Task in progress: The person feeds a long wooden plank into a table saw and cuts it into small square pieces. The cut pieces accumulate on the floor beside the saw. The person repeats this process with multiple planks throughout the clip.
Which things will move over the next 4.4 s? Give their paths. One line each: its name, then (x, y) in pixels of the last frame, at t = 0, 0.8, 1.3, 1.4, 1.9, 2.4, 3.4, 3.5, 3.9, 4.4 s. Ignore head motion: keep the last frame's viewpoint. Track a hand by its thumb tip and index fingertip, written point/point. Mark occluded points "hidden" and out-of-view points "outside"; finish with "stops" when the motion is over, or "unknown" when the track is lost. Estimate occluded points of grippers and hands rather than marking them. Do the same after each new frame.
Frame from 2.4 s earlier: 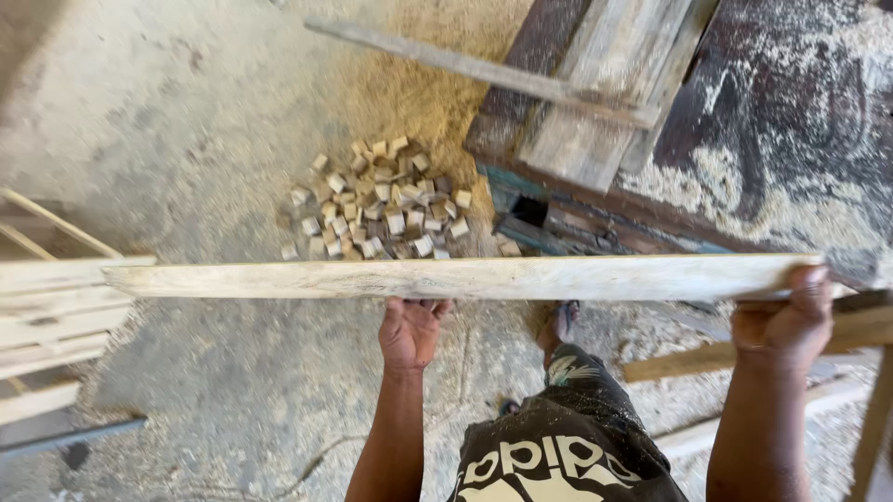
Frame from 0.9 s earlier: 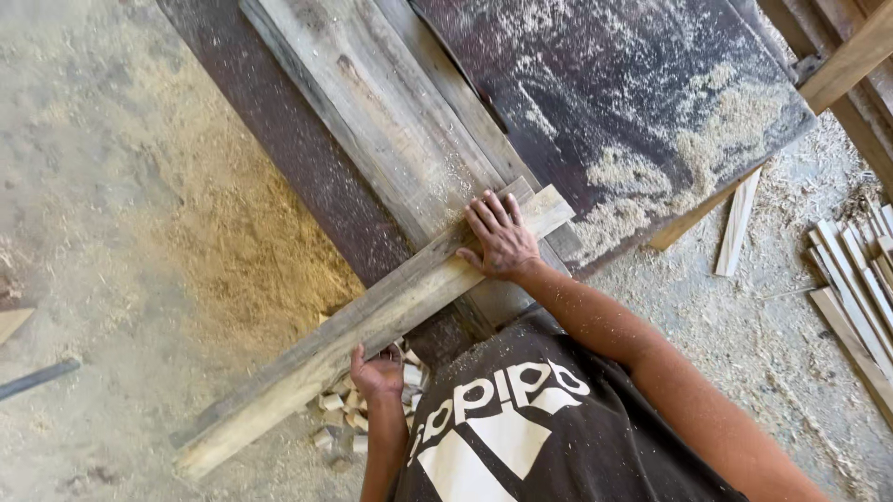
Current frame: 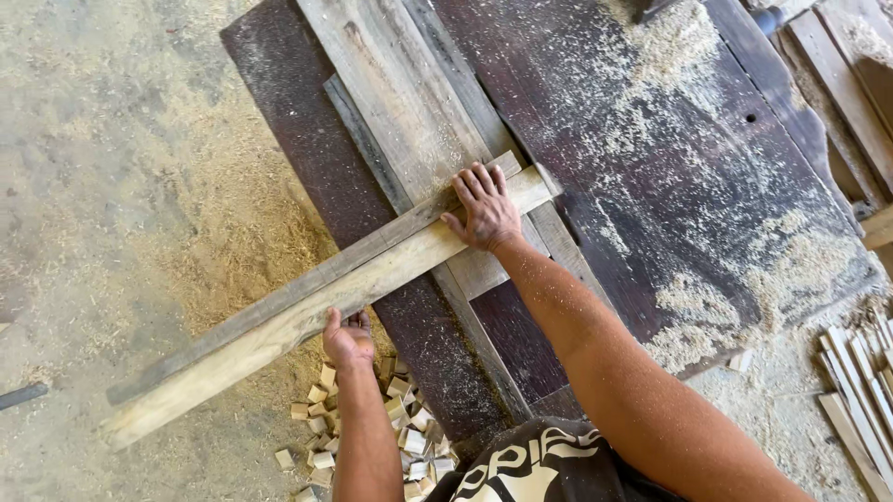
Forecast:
long pale wooden plank: (335, 304) outside outside outside outside (889, 278) (846, 199) (843, 188) (831, 148) (891, 161)
gray wooden saw sled with long fence: (407, 119) (472, 326) outside outside outside (665, 335) (582, 249) (579, 238) (553, 198) (553, 228)
left hand: (333, 309)/(337, 306) (358, 495)/(370, 465) outside outside (772, 390)/(732, 359) (635, 352)/(632, 311) (658, 326)/(599, 269) (652, 317)/(596, 259) (636, 285)/(583, 230) (643, 320)/(595, 266)
right hand: (443, 214)/(457, 172) (521, 416)/(528, 370) outside outside/(759, 501) outside outside (858, 188)/(844, 186) (847, 181)/(838, 181) (824, 146)/(821, 144) (883, 168)/(861, 160)

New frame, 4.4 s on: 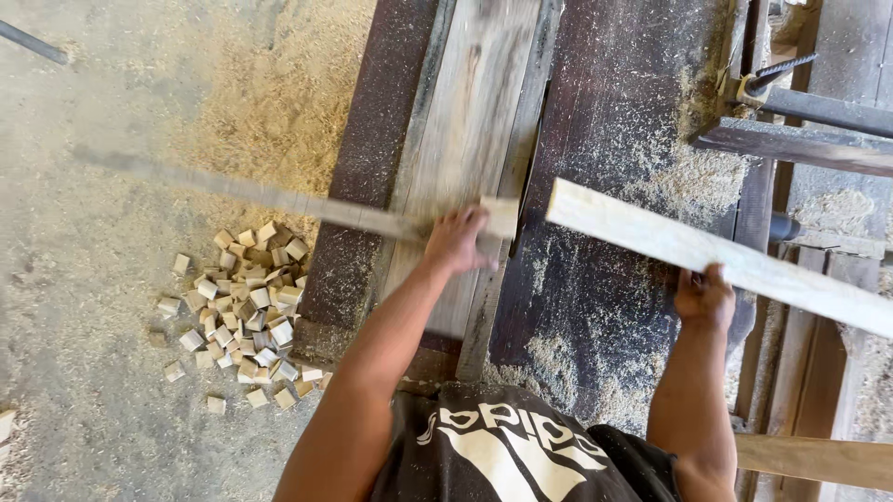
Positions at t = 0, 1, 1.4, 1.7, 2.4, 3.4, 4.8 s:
long pale wooden plank: (733, 264) (678, 321) (689, 332) (691, 313) (698, 241) (697, 367) (678, 335)
gray wooden saw sled with long fence: (460, 146) (456, 219) (454, 215) (462, 191) (463, 142) (442, 241) (455, 217)
left hand: (494, 274)/(487, 215) (319, 313)/(289, 296) (489, 343)/(487, 279) (496, 311)/(488, 256) (506, 259)/(497, 202) (469, 298)/(458, 273) (492, 338)/(485, 274)
right hand: (724, 265)/(717, 254) (651, 319)/(657, 320) (646, 321)/(652, 326) (649, 303)/(653, 305) (652, 240)/(657, 246) (624, 340)/(631, 337) (594, 317)/(596, 317)

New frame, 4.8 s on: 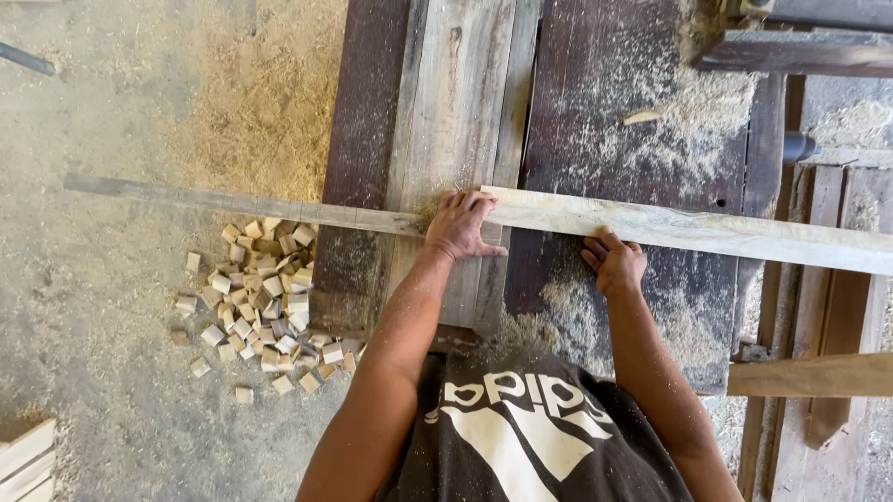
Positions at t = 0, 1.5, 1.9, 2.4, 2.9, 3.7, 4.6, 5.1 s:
long pale wooden plank: (698, 231) (723, 278) (713, 301) (679, 277) (693, 282) (684, 214) (693, 168) (715, 223)
gray wooden saw sled with long fence: (453, 139) (446, 173) (453, 196) (453, 196) (454, 194) (453, 142) (456, 94) (452, 165)
small square wood block: hidden (495, 236) (395, 271) hidden hidden hidden hidden hidden
small square wood block: hidden hidden hidden hidden hidden hidden (506, 154) (496, 231)
left hand: (505, 262)/(491, 200) (490, 247)/(478, 202) (391, 290)/(380, 258) (391, 306)/(370, 282) (506, 308)/(486, 248) (511, 258)/(491, 197) (514, 209)/(496, 150) (503, 268)/(487, 223)
right hand: (608, 231)/(610, 232) (627, 294)/(630, 295) (609, 278)/(608, 277) (567, 269)/(573, 271) (593, 297)/(618, 286) (608, 241)/(622, 194) (608, 196)/(624, 148) (618, 249)/(639, 202)

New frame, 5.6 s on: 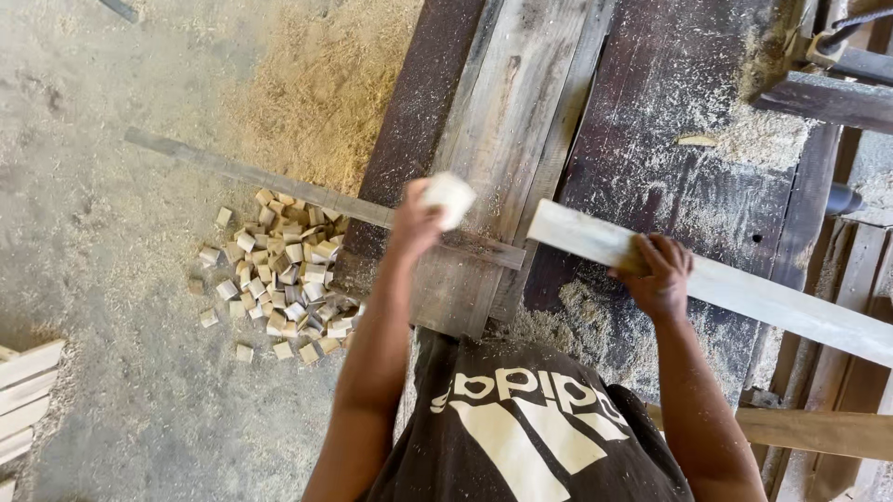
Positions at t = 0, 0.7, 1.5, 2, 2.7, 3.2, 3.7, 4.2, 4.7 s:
long pale wooden plank: (719, 283) (706, 294) (717, 199) (769, 220) (722, 417) (722, 358) (703, 308) (698, 257) (707, 203)
gray wooden saw sled with long fence: (495, 165) (489, 168) (502, 97) (502, 72) (494, 272) (494, 272) (500, 196) (509, 161) (514, 113)
small square wood block: hidden hidden hidden (543, 154) (482, 316) hidden hidden hidden hidden
left hand: (442, 213)/(431, 188) (517, 296)/(521, 228) (536, 213)/(529, 154) (539, 199)/(536, 133) (479, 327)/(468, 309) (366, 305)/(338, 284) (525, 312)/(517, 252) (534, 274)/(525, 218) (544, 225)/(537, 169)
right hand: (606, 275)/(636, 241) (597, 297)/(638, 249) (618, 212)/(646, 169) (634, 210)/(659, 168) (594, 383)/(629, 353) (592, 331)/(618, 299) (594, 305)/(631, 260) (613, 273)/(646, 229) (619, 222)/(650, 176)

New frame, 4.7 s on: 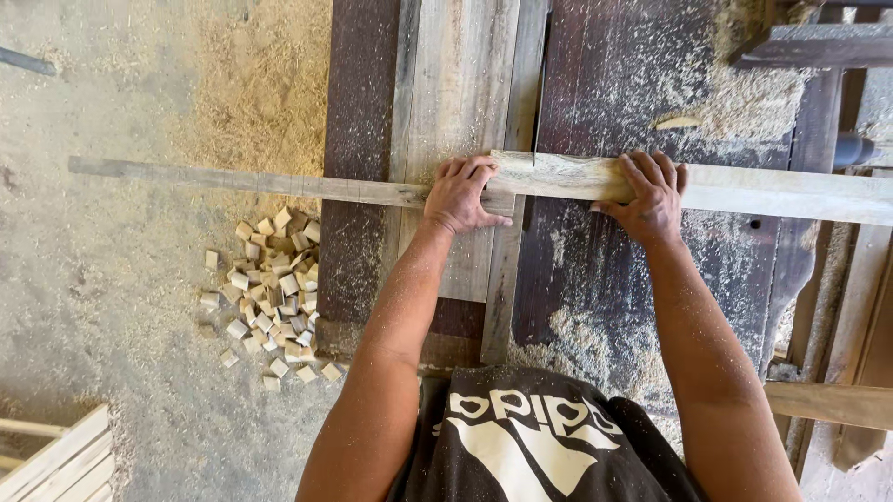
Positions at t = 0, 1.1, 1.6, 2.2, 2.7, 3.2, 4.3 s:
long pale wooden plank: (691, 187) (687, 305) (672, 297) (669, 264) (673, 195) (712, 236) (642, 296)
gray wooden saw sled with long fence: (453, 112) (452, 213) (452, 213) (455, 179) (453, 115) (459, 127) (450, 234)
left hand: (509, 232)/(493, 166) (461, 256)/(447, 237) (401, 307)/(373, 281) (509, 300)/(497, 232) (513, 241)/(498, 168) (516, 259)/(501, 187) (425, 326)/(399, 290)
right hand: (593, 213)/(623, 156) (574, 303)/(600, 263) (550, 302)/(567, 257) (593, 284)/(637, 228) (595, 218)/(634, 160) (615, 251)/(651, 200) (550, 311)/(576, 262)

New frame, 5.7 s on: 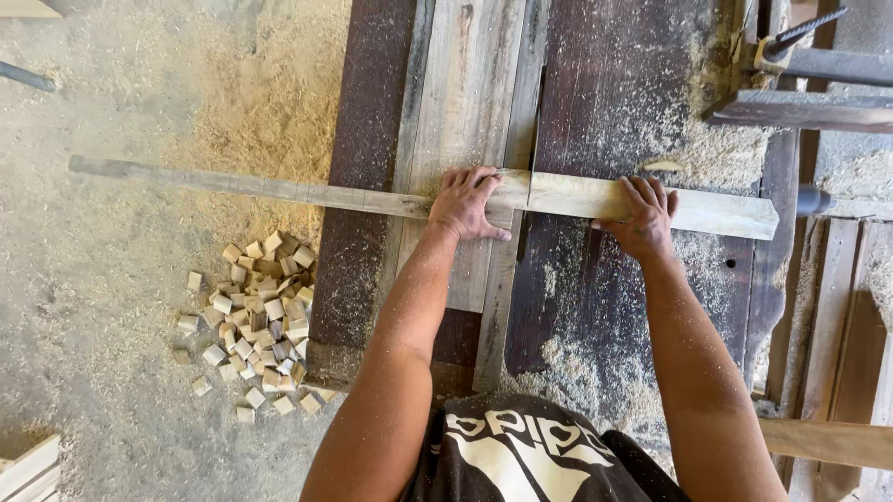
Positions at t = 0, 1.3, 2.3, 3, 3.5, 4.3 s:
long pale wooden plank: (635, 202) (604, 301) (605, 250) (634, 237) (603, 307) (572, 313)
gray wooden saw sled with long fence: (460, 125) (456, 216) (462, 174) (462, 144) (449, 215) (455, 225)
small square wood block: hidden hidden hidden (508, 208) (489, 266) hidden
left hand: (507, 246)/(496, 176) (317, 321)/(294, 310) (506, 290)/(495, 225) (508, 268)/(494, 203) (480, 273)/(466, 256) (490, 357)/(485, 285)
right hand: (594, 228)/(624, 178) (550, 320)/(571, 280) (579, 274)/(604, 228) (589, 251)/(618, 210) (563, 324)/(591, 290) (541, 339)/(568, 286)

